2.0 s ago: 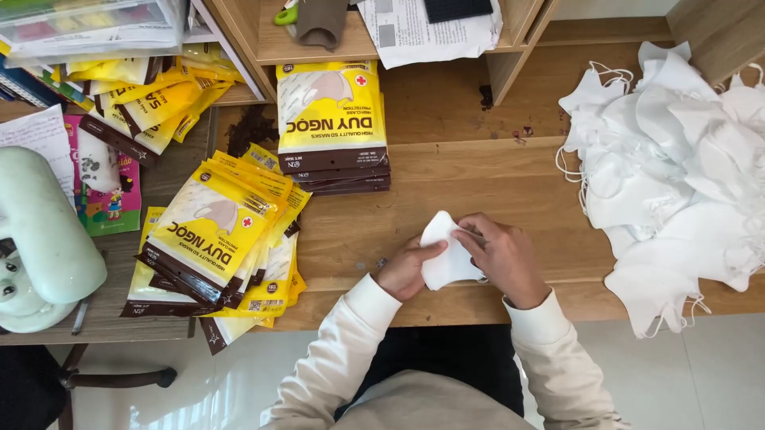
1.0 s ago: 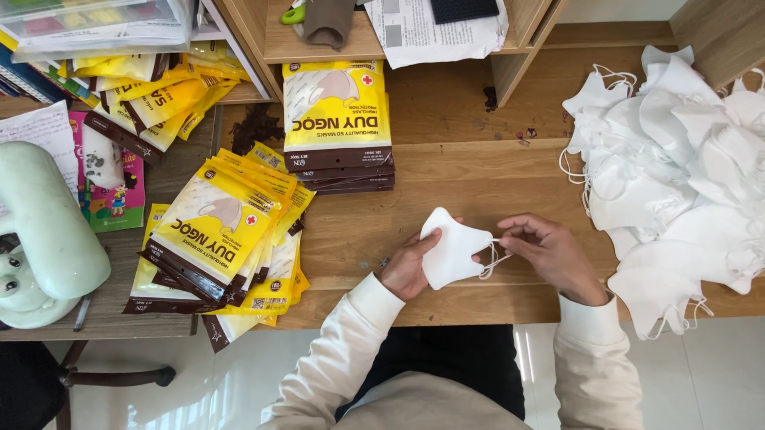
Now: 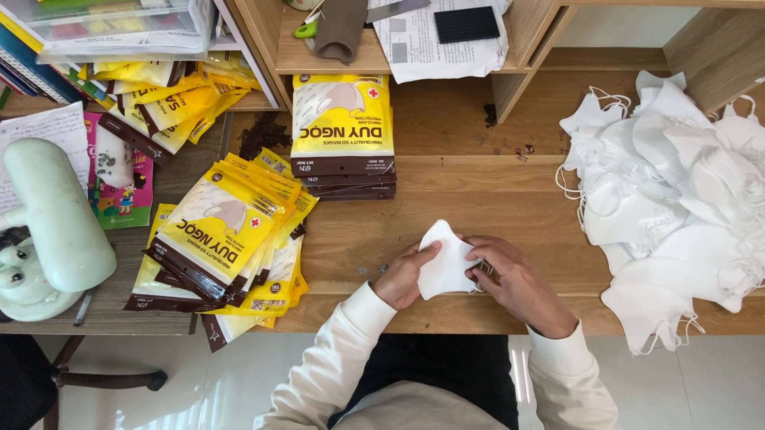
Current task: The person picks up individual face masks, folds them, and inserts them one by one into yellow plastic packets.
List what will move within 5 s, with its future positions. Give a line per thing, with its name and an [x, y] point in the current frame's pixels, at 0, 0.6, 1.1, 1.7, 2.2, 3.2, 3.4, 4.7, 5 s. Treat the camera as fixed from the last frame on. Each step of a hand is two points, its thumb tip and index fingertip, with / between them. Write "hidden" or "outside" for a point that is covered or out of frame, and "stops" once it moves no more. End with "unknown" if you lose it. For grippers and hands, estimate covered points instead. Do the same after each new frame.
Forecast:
stack of white face masks: [447, 260] [442, 264] [443, 262] [440, 252] [443, 253] [440, 253] [441, 251] [436, 246] [435, 247]
left hand: [446, 238]/[458, 238] [442, 242]/[455, 240] [447, 259]/[453, 248] [434, 239]/[443, 239] [441, 242]/[447, 242] [438, 242]/[445, 241] [442, 237]/[447, 241] [436, 231]/[443, 229] [431, 235]/[435, 231]
right hand: [471, 271]/[466, 260] [469, 276]/[465, 266] [470, 274]/[468, 263] [481, 267]/[471, 245] [467, 261]/[473, 229] [484, 255]/[481, 239] [487, 257]/[484, 239] [540, 267]/[544, 251] [539, 263]/[557, 247]

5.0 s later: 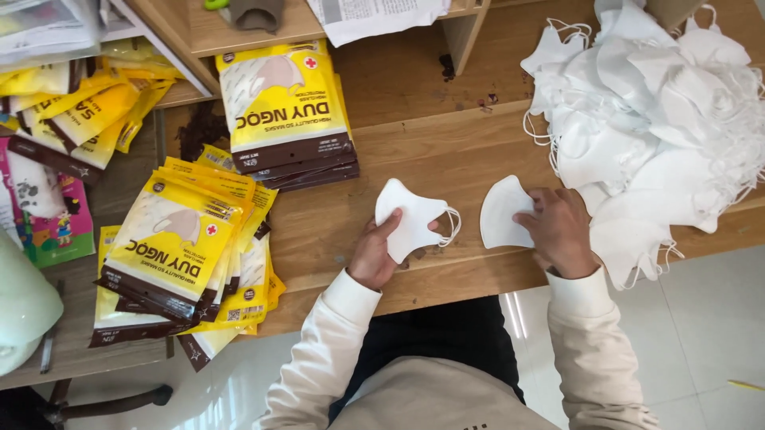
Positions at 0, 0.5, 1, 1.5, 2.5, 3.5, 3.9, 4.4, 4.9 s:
stack of white face masks: [409, 220] [407, 217] [413, 224] [414, 225] [415, 227] [417, 225] [420, 227] [425, 232] [429, 248]
white face mask: [507, 214] [446, 247] [413, 224] [414, 225] hidden hidden hidden hidden hidden
left hand: [402, 209]/[407, 203] [408, 210]/[415, 210] [372, 194]/[421, 191] [409, 213]/[420, 210] [409, 214]/[418, 215] [405, 212]/[425, 210] [410, 211]/[431, 211] [435, 231]/[433, 223] [422, 248]/[414, 222]
right hand: [517, 216]/[532, 196] [460, 235]/[457, 209] [424, 203]/[425, 202] [423, 204]/[428, 199] [438, 217]/[424, 206] [454, 220]/[443, 212] [439, 219]/[431, 198] [437, 219]/[434, 217] [440, 233]/[435, 231]

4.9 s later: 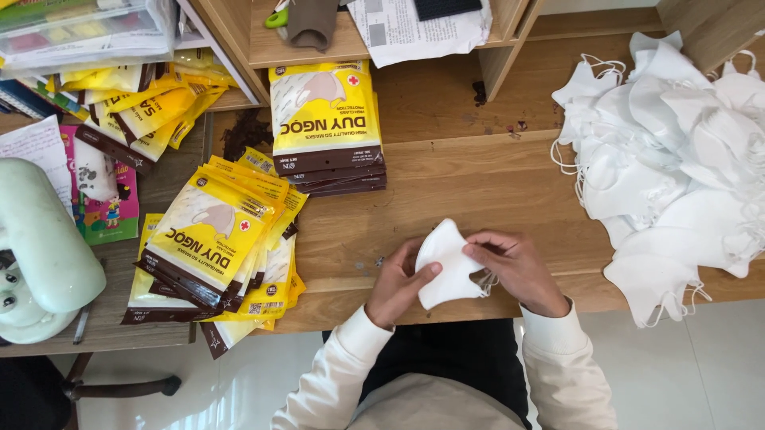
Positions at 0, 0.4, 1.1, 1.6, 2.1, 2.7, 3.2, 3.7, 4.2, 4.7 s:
stack of white face masks: [447, 265] [450, 257] [447, 253] [442, 249] [441, 248] [433, 235] [441, 252] stops
white face mask: hidden hidden [626, 191] [626, 185] [636, 201] [452, 270] [445, 255] [443, 251] [442, 250] hidden
left hand: [440, 264]/[434, 239] [460, 251]/[456, 252] [449, 244]/[449, 260] [440, 236]/[445, 246] [436, 240]/[446, 238] [442, 241]/[447, 244] [416, 223]/[440, 248] [433, 236]/[447, 246] [419, 220]/[451, 237] [437, 237]/[448, 249]
right hand: [460, 251]/[454, 249] [466, 248]/[459, 245] [506, 216]/[504, 210] [622, 191]/[649, 171] [647, 206]/[679, 196] [464, 262]/[463, 253] [459, 235]/[463, 231] [456, 237]/[466, 233] [455, 238]/[457, 227] [458, 235]/[455, 220]

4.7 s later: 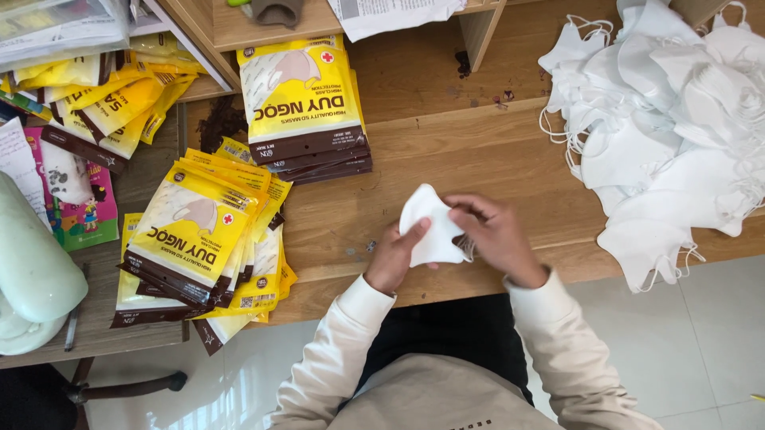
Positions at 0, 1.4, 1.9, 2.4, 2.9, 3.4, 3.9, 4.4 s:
left hand: [427, 215]/[439, 227] [429, 220]/[440, 230] [428, 216]/[437, 229] [435, 221]/[443, 227] [428, 220]/[439, 225] [436, 227]/[435, 221] [427, 216]/[426, 230] [428, 214]/[429, 225]
right hand: [447, 212]/[444, 197] [452, 217]/[437, 213] [447, 218]/[439, 210] [448, 217]/[440, 209] [450, 222]/[442, 217] [450, 227]/[444, 222] [467, 221]/[462, 210] [622, 158]/[647, 136]

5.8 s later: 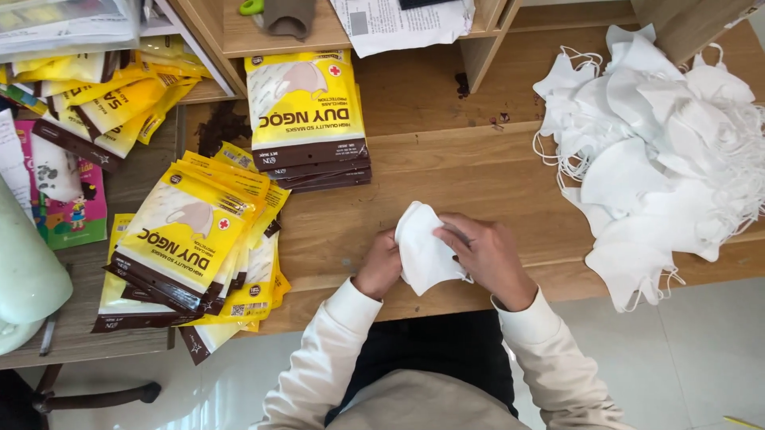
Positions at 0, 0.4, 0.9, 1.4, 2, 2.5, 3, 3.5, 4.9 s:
stack of white face masks: [417, 235] [425, 244] stops
left hand: [425, 241]/[432, 236] [415, 221]/[429, 240] [420, 232]/[428, 237] [432, 229]/[438, 235] [428, 221]/[434, 232] [420, 222]/[442, 232] [433, 237]/[428, 236] [425, 246]/[416, 232] [421, 231]/[414, 251]
right hand: [440, 229]/[435, 218] [438, 232]/[443, 224] [439, 232]/[447, 226] [441, 230]/[448, 221] [454, 228]/[448, 203] [440, 234]/[437, 217] [440, 235]/[439, 229] [444, 241]/[442, 237] [460, 243]/[455, 228]

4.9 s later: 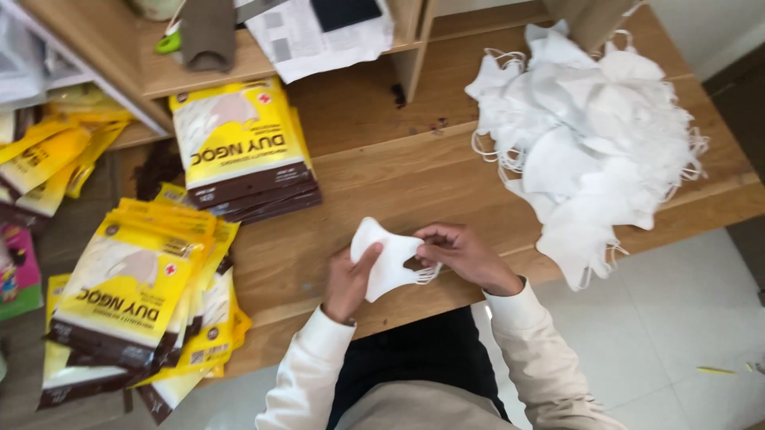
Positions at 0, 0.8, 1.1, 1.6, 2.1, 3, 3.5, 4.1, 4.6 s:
stack of white face masks: [386, 257] [381, 254] [380, 252] [369, 243] [378, 253] stops
white face mask: [557, 164] [550, 172] [539, 195] [375, 261] [376, 260] [372, 256] hidden hidden hidden
left hand: [378, 244]/[375, 265] [373, 240]/[375, 243] [372, 240]/[371, 252] [374, 248]/[381, 242] [356, 235]/[376, 250] [381, 244]/[385, 241] [339, 229]/[385, 243] [384, 249]/[387, 256] [376, 245]/[379, 253]
right hand: [416, 249]/[409, 236] [562, 173]/[584, 149] [575, 183]/[577, 180] [390, 241]/[393, 236] [390, 238]/[398, 235] [385, 238]/[383, 224] [390, 236]/[384, 221] [389, 240]/[384, 218] [422, 240]/[415, 214]

